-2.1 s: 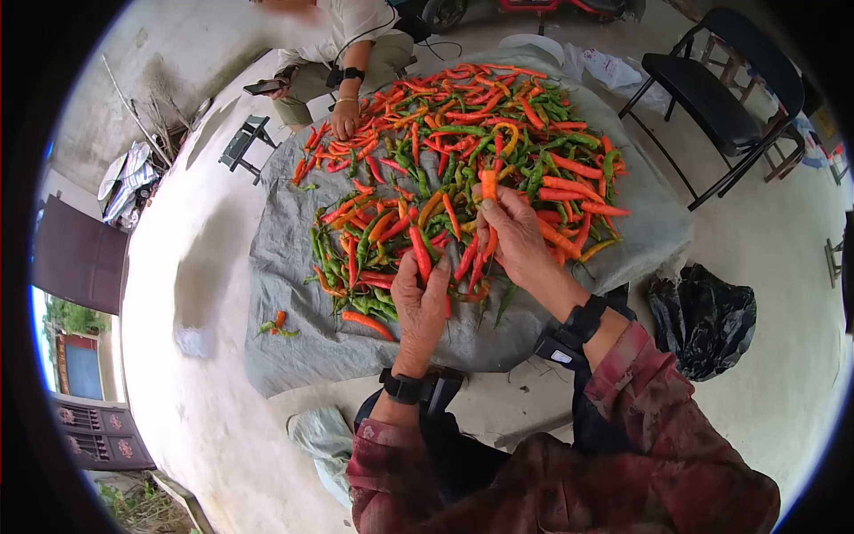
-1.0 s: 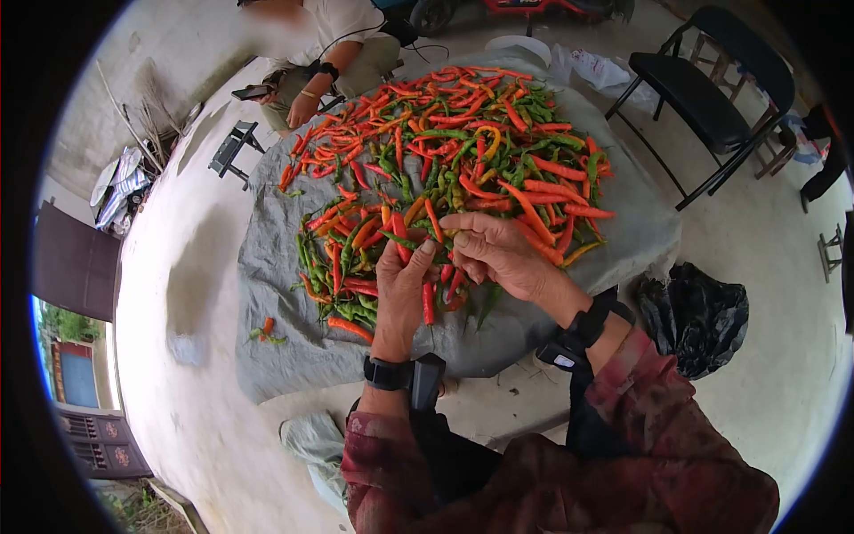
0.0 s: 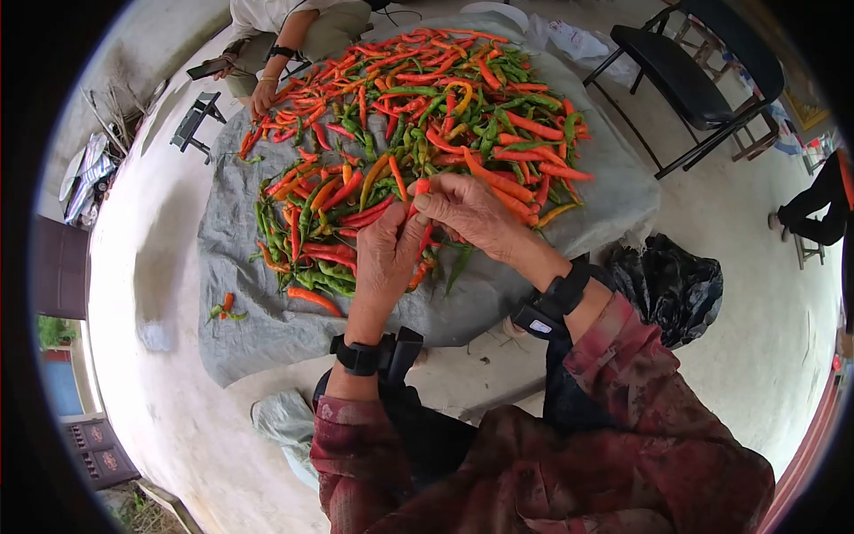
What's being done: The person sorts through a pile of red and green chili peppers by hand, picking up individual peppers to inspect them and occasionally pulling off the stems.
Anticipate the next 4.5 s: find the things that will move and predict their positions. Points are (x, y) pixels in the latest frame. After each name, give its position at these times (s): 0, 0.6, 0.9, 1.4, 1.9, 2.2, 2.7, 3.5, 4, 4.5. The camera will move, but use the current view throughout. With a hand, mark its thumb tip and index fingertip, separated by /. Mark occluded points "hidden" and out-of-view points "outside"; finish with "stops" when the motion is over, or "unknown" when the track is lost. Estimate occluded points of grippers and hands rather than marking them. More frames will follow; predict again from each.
tapered red chili pepper: hidden hidden (388, 239) (391, 241) (399, 207) (460, 112) (472, 109) (472, 109) hidden hidden
pair of red chili peppers: hidden hidden (418, 225) (418, 225) (418, 225) (418, 225) (407, 230) (443, 197) (480, 123) (467, 118)
left hand: (423, 212)/(418, 209) (392, 223)/(395, 217) (372, 214)/(378, 211) (392, 257)/(382, 233) (393, 216)/(389, 208) (425, 239)/(401, 221) (403, 248)/(389, 226) (373, 227)/(375, 208) (373, 221)/(367, 213) (343, 207)/(347, 193)
right hand: (419, 191)/(413, 198) (409, 242)/(411, 231) (398, 281)/(412, 259) (440, 173)/(427, 186) (400, 250)/(411, 252) (466, 141)/(449, 156) (416, 225)/(432, 248) (428, 176)/(431, 193) (463, 149)/(462, 140) (397, 213)/(399, 190)

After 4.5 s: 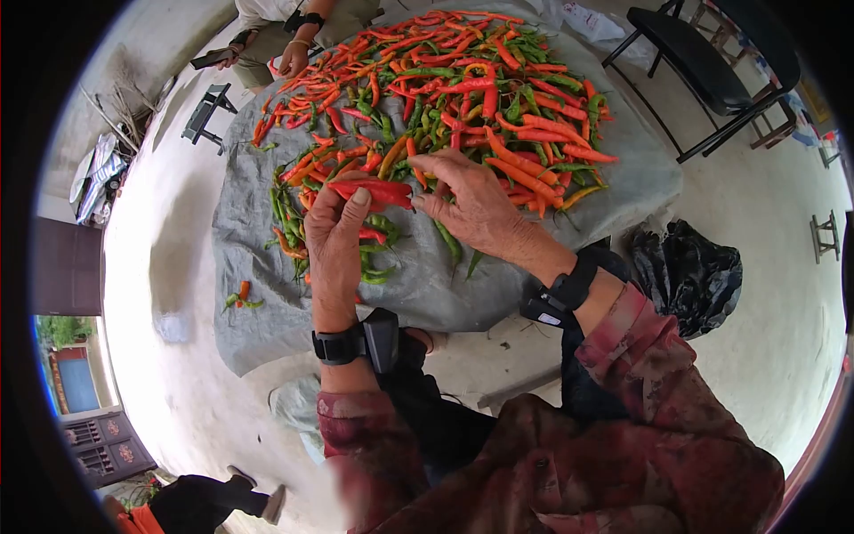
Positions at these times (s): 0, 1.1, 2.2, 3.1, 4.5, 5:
long red chili pepper: (374, 191) (478, 127) hidden hidden hidden hidden
curved red chili pepper: (363, 200) (355, 163) (435, 145) hidden hidden hidden
bunch of yellow-green chili peppers: hidden hidden (395, 157) (372, 93) (440, 144) (457, 155)
left hand: (361, 189)/(365, 175) (363, 190)/(366, 190) (349, 171)/(353, 163) (371, 133)/(355, 93) (418, 182)/(412, 160) (426, 185)/(421, 163)
right hand: (418, 194)/(420, 171) (458, 138)/(451, 157) (435, 165)/(433, 180) (465, 148)/(457, 158) (473, 147)/(483, 147) (474, 141)/(470, 157)

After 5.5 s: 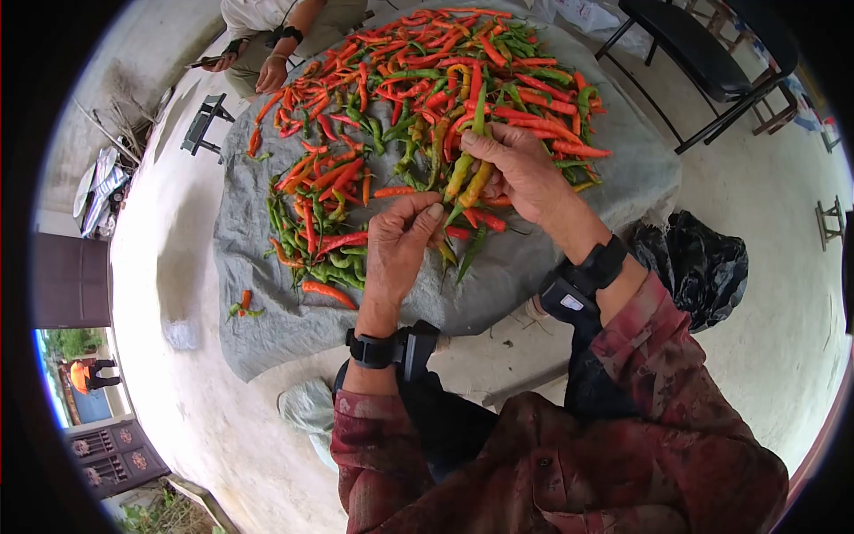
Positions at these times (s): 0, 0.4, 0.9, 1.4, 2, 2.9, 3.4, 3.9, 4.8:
bunch of yellow-green chili peppers: (466, 178) (501, 93) hidden hidden hidden hidden hidden hidden hidden
olive-green chili pepper: hidden hidden (430, 134) (437, 156) hidden hidden hidden hidden hidden
curved light green chili pepper: hidden (438, 150) (473, 123) stops
left hand: (439, 211)/(443, 199) (410, 195)/(408, 190) (438, 174)/(428, 166) (394, 180)/(393, 175) (397, 224)/(399, 194) (370, 228)/(368, 215) (378, 205)/(375, 195) (390, 219)/(383, 206) (430, 199)/(413, 187)
right hand: (464, 140)/(461, 154) (545, 89)/(528, 92) (508, 113)/(488, 127) (451, 169)/(463, 188) (491, 102)/(460, 119) (448, 225)/(466, 224) (441, 177)/(442, 188) (423, 216)/(409, 191) (491, 103)/(469, 116)

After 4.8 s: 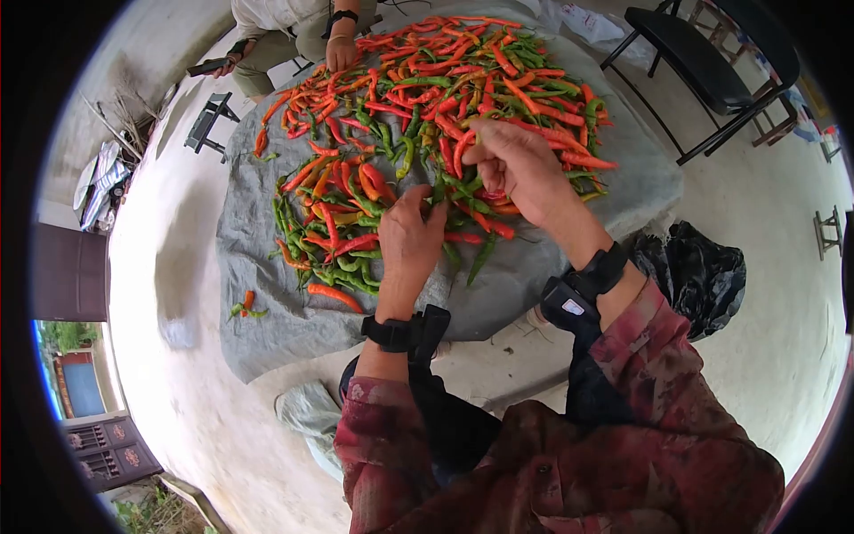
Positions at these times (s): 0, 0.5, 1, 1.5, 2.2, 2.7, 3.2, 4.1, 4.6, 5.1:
green chili pepper: (436, 195) (420, 214) hidden hidden hidden hidden hidden hidden hidden hidden
large green chili pepper: hidden hidden hidden (416, 233) (418, 286) (420, 244) (415, 236) (460, 141) (484, 96) (484, 96)
bright orange chili pepper: hidden hidden hidden hidden hidden hidden hidden hidden (364, 180) (477, 128)
left hand: (441, 205)/(424, 193) (382, 194)/(404, 203) (385, 228)/(394, 197) (382, 242)/(390, 212) (406, 241)/(419, 250) (389, 200)/(405, 214) (357, 200)/(391, 208) (396, 203)/(384, 194) (368, 205)/(357, 206) (396, 231)/(397, 229)
right hand: (507, 113)/(484, 125) (445, 228)/(445, 215) (499, 128)/(473, 138) (442, 195)/(436, 192) (413, 204)/(409, 219) (432, 211)/(435, 202) (519, 113)/(486, 137) (473, 155)/(458, 170) (445, 187)/(440, 191) (465, 133)/(449, 145)

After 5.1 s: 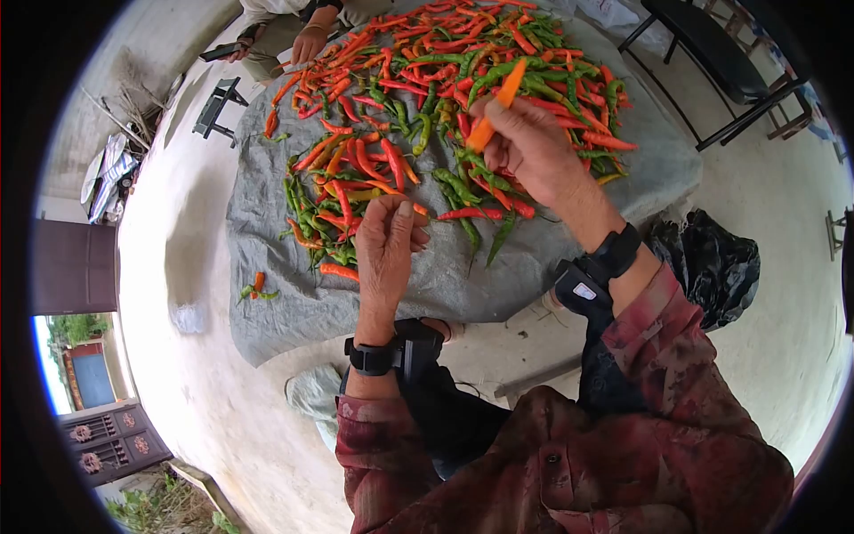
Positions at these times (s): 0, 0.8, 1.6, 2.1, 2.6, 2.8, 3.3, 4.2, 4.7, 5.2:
bright orange chili pepper: (496, 104) (608, 105) stops
short orange chili pepper: (408, 204) (396, 181) (542, 74) stops
thick red chili pepper: hidden (403, 152) (395, 155) (398, 158) (429, 178) (449, 219) (488, 133) (551, 55) stops
thin yellow-orange chili pepper: hidden hidden hidden hidden hidden (422, 181) (422, 181) (457, 174) (523, 90) hidden
left hand: (414, 206)/(414, 205) (386, 204)/(373, 190) (421, 174)/(398, 162) (405, 175)/(385, 166) (466, 225)/(459, 222) (404, 200)/(416, 213) (409, 177)/(403, 174) (463, 207)/(452, 197) (432, 182)/(429, 167) (414, 162)/(411, 155)
right hand: (488, 104)/(470, 118) (443, 169)/(441, 205) (478, 125)/(453, 139) (480, 139)/(465, 148) (429, 183)/(449, 192) (431, 213)/(457, 217) (501, 105)/(492, 135) (447, 180)/(469, 186) (552, 84)/(524, 87) (505, 114)/(495, 147)

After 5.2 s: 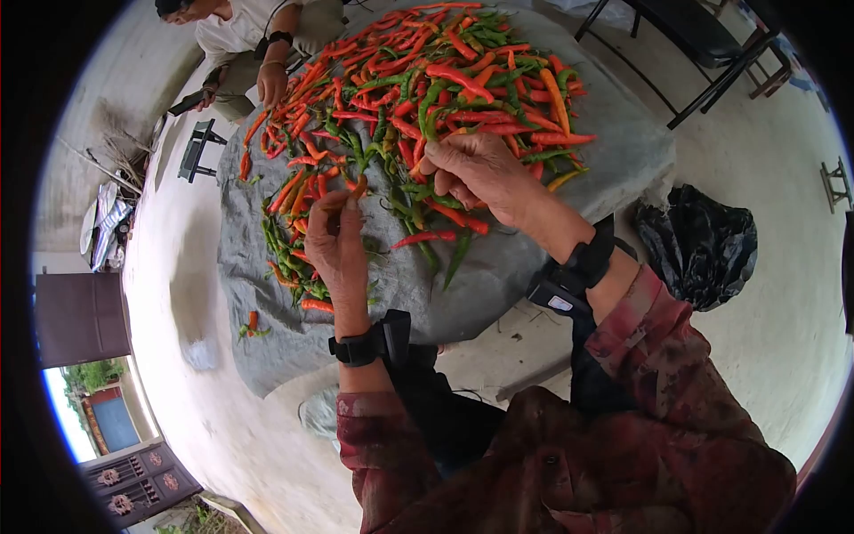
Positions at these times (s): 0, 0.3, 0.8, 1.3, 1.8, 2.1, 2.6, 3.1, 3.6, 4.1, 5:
small brownish-orange chili pepper: (358, 188) (384, 183) hidden hidden hidden hidden hidden hidden hidden hidden hidden
yellow-green chili pepper: hidden hidden hidden hidden (410, 139) (442, 130) hidden hidden hidden hidden hidden
long orange chili pepper: hidden hidden hidden hidden hidden hidden hidden (369, 184) (409, 147) (419, 195) hidden
curved yellow chili pepper: hidden hidden hidden hidden hidden hidden hidden (344, 227) (369, 214) (361, 213) (385, 238)
left hand: (358, 201)/(354, 195) (403, 236)/(402, 219) (355, 202)/(358, 186) (320, 153)/(323, 154) (376, 242)/(374, 233) (297, 195)/(276, 186) (353, 174)/(334, 155) (368, 220)/(334, 188) (372, 225)/(337, 193) (373, 220)/(363, 207) (330, 216)/(337, 209)
right hand: (428, 141)/(428, 174) (388, 192)/(404, 220) (385, 173)/(382, 187) (393, 172)/(395, 192) (390, 158)/(395, 177) (380, 176)/(375, 189) (377, 190)/(379, 197) (381, 195)/(386, 198) (403, 136)/(406, 156) (406, 194)/(419, 206) (393, 252)/(397, 240)

